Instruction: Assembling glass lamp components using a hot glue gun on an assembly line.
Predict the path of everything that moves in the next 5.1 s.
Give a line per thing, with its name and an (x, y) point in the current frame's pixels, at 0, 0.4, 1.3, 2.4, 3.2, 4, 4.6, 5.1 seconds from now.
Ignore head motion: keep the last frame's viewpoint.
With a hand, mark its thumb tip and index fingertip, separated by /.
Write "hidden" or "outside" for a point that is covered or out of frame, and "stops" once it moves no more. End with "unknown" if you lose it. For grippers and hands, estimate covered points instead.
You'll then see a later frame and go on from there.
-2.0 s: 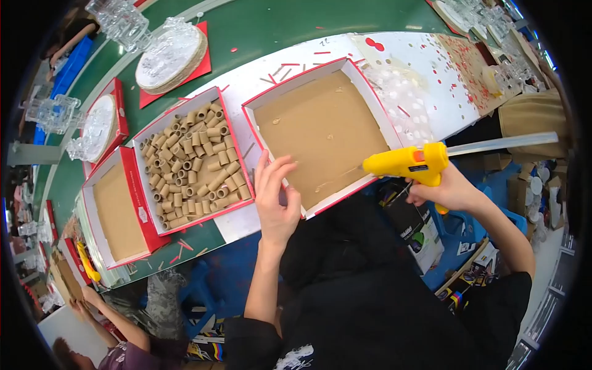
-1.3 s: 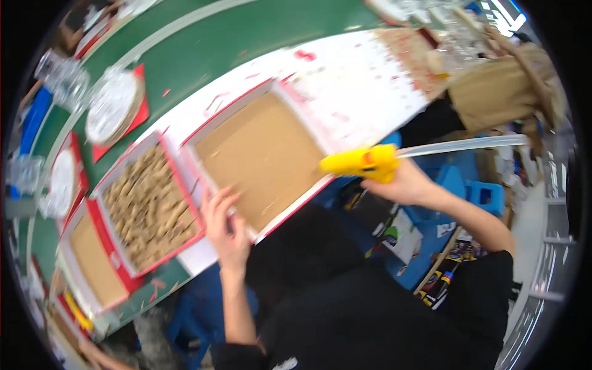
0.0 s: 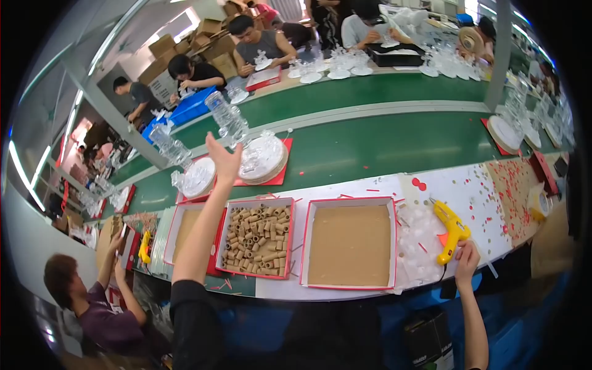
clear glass figure lamp on round base: (248, 143) (255, 143) (349, 237) (340, 215) (364, 213) (358, 226) (361, 219) (363, 221)
left hand: (240, 144)/(214, 131) (227, 129)/(227, 132) (274, 206)/(282, 189) (299, 212)/(301, 202) (340, 205)/(342, 208) (354, 230)/(361, 220) (325, 222)/(330, 214) (327, 299)/(328, 288)
right hand: (468, 243)/(460, 247) (459, 237)/(458, 238) (456, 235)/(456, 235) (459, 236)/(459, 237) (384, 208)/(380, 197) (359, 227)/(353, 211) (388, 227)/(385, 209) (395, 291)/(395, 279)

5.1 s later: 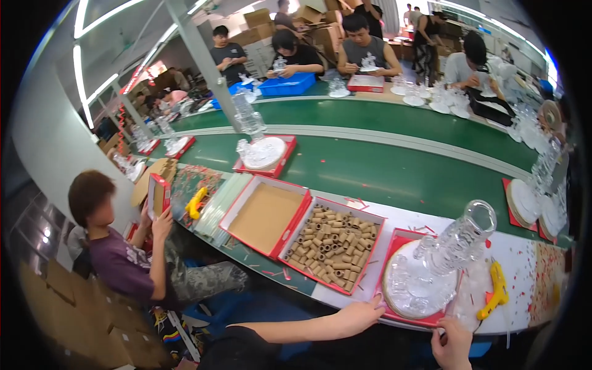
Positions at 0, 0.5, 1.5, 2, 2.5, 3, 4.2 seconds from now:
yellow hot glue gun: (498, 287) (498, 287) (498, 287) (498, 287) (498, 287) (498, 287) (483, 322)
red box with cardboard lining: (419, 280) (416, 281) (396, 326) (384, 330) (402, 322) (419, 266) (419, 266)
clear glass figure lamp on round base: (437, 260) (436, 262) (425, 364) (457, 347) (449, 308) (445, 235) (445, 235)
left hand: (374, 320)/(379, 310) (371, 317)/(376, 312) (351, 311)/(361, 305) (403, 327)/(413, 335) (332, 298)/(365, 303) (330, 263)/(332, 248) (348, 270)/(351, 262)
right hand: (439, 332)/(443, 321) (437, 329)/(438, 324) outside/(474, 363) (480, 353)/(502, 308) (462, 308)/(498, 258) (473, 239)/(488, 217) (472, 336)/(477, 323)

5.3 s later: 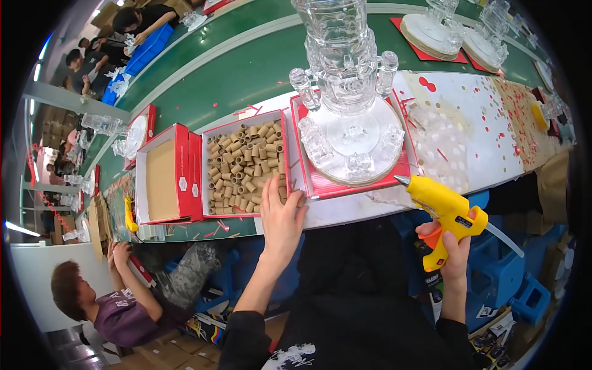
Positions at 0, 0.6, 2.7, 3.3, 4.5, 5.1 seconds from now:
yellow hot glue gun: (446, 209) (422, 237) (416, 240) (462, 183) (463, 150) (463, 150)
small cardboard tube: (301, 200) (317, 223) (331, 226) (328, 222) (404, 227) (434, 214)
left hand: (303, 207)/(299, 193) (319, 230)/(316, 213) (332, 235)/(330, 217) (331, 229)/(327, 212) (407, 232)/(412, 217) (406, 183)/(411, 175)
right hand: (445, 231)/(441, 211) (418, 266)/(414, 232) (411, 267)/(409, 233) (457, 201)/(447, 188) (415, 230)/(416, 222) (440, 222)/(442, 208)

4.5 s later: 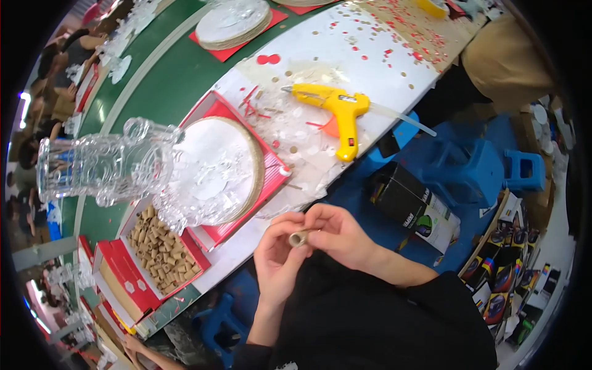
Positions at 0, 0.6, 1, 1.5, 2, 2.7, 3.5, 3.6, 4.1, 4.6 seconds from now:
yellow hot glue gun: (339, 105) (339, 105) (339, 105) (339, 105) (339, 105) (339, 105) (338, 102) (338, 99) (333, 95) (369, 165)
small cardboard tube: (298, 239) (333, 199) (311, 178) (298, 179) (294, 180) (291, 179) (274, 196) (274, 194) (269, 186) (270, 187)
small white cap with wire: hidden (280, 185) (283, 185) (288, 184) (285, 185) (283, 184) (265, 200) (265, 198) (261, 192) (261, 192)
left hand: (301, 243)/(299, 226) (285, 185)/(284, 176) (280, 192)/(278, 175) (287, 192)/(281, 176) (286, 192)/(280, 178) (281, 190)/(276, 176) (265, 205)/(263, 192) (265, 205)/(261, 190) (263, 198)/(257, 185) (261, 199)/(257, 187)
right hand: (311, 235)/(309, 225) (343, 204)/(340, 186) (319, 185)/(320, 167) (308, 185)/(306, 167) (305, 184)/(301, 169) (303, 182)/(302, 176) (350, 131)/(365, 126) (352, 124)/(364, 122) (344, 122)/(354, 122) (366, 213)/(357, 183)

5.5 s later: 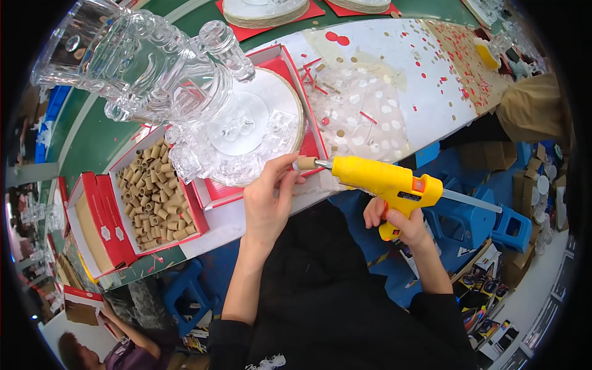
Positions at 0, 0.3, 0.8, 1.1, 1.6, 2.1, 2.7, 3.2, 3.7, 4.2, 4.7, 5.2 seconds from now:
yellow hot glue gun: (388, 183) (388, 181) (389, 187) (389, 186) (387, 192) (413, 156) (419, 97) (414, 98) (402, 104) (398, 93) (406, 95) (411, 99)
red box with cardboard lining: (253, 128) (253, 128) (253, 128) (253, 128) (253, 128) (253, 128) (253, 128) (253, 128) (253, 128) (253, 128) (253, 128) (105, 92)
clear glass figure lamp on round base: (194, 92) (194, 92) (194, 92) (194, 92) (194, 92) (194, 92) (194, 92) (194, 92) (194, 92) (194, 92) (194, 92) (61, 71)
left hand: (292, 172)/(292, 157) (292, 172)/(292, 157) (292, 172)/(292, 157) (293, 173)/(291, 157) (293, 173)/(292, 159) (294, 168)/(290, 153) (301, 165)/(297, 160) (300, 169)/(302, 163) (305, 181)/(304, 167) (301, 184)/(309, 156) unknown
right hand: (389, 215)/(379, 211) (387, 212)/(378, 207) (387, 218)/(381, 215) (384, 218)/(380, 217) (375, 223)/(376, 216) (394, 179)/(395, 173) (403, 110)/(399, 111) (399, 113)/(395, 112) (380, 116)/(379, 111) (381, 106)/(378, 103) (384, 106)/(383, 103) (389, 110)/(389, 106)

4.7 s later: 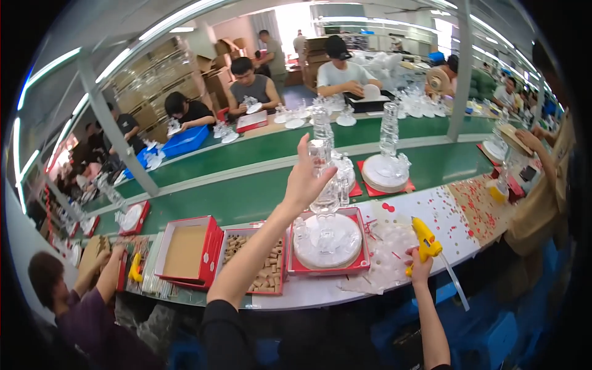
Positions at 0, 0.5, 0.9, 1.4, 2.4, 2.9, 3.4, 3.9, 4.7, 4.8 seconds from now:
yellow hot glue gun: (426, 240) (427, 244) (429, 245) (436, 246) (438, 245) (438, 244) (435, 243) (433, 242) (352, 248) (354, 248)
red box with cardboard lining: (327, 242) (269, 187) (243, 195) (233, 200) stops
clear glass figure lamp on round base: (325, 208) (258, 154) (235, 171) (230, 180) stops
red box with cardboard lining: (188, 251) (188, 251) (188, 251) (188, 251) (307, 213) (344, 255) (338, 256) (348, 249) (331, 258) (331, 258)
left hand: (332, 169)/(299, 135) (250, 114)/(235, 101) (228, 150)/(216, 135) (232, 186)/(221, 170) (309, 242)/(316, 211) (310, 240)/(313, 240) (298, 245)/(305, 234) (314, 265)/(314, 246) (315, 274)/(315, 262) (316, 274)/(315, 262)
right hand: (413, 250)/(413, 249) (415, 253)/(416, 251) (417, 255)/(419, 251) (426, 256)/(425, 253) (426, 254)/(424, 250) (429, 252)/(426, 249) (423, 252)/(422, 247) (423, 253)/(425, 245) (347, 266)/(347, 260) (349, 266)/(349, 261)

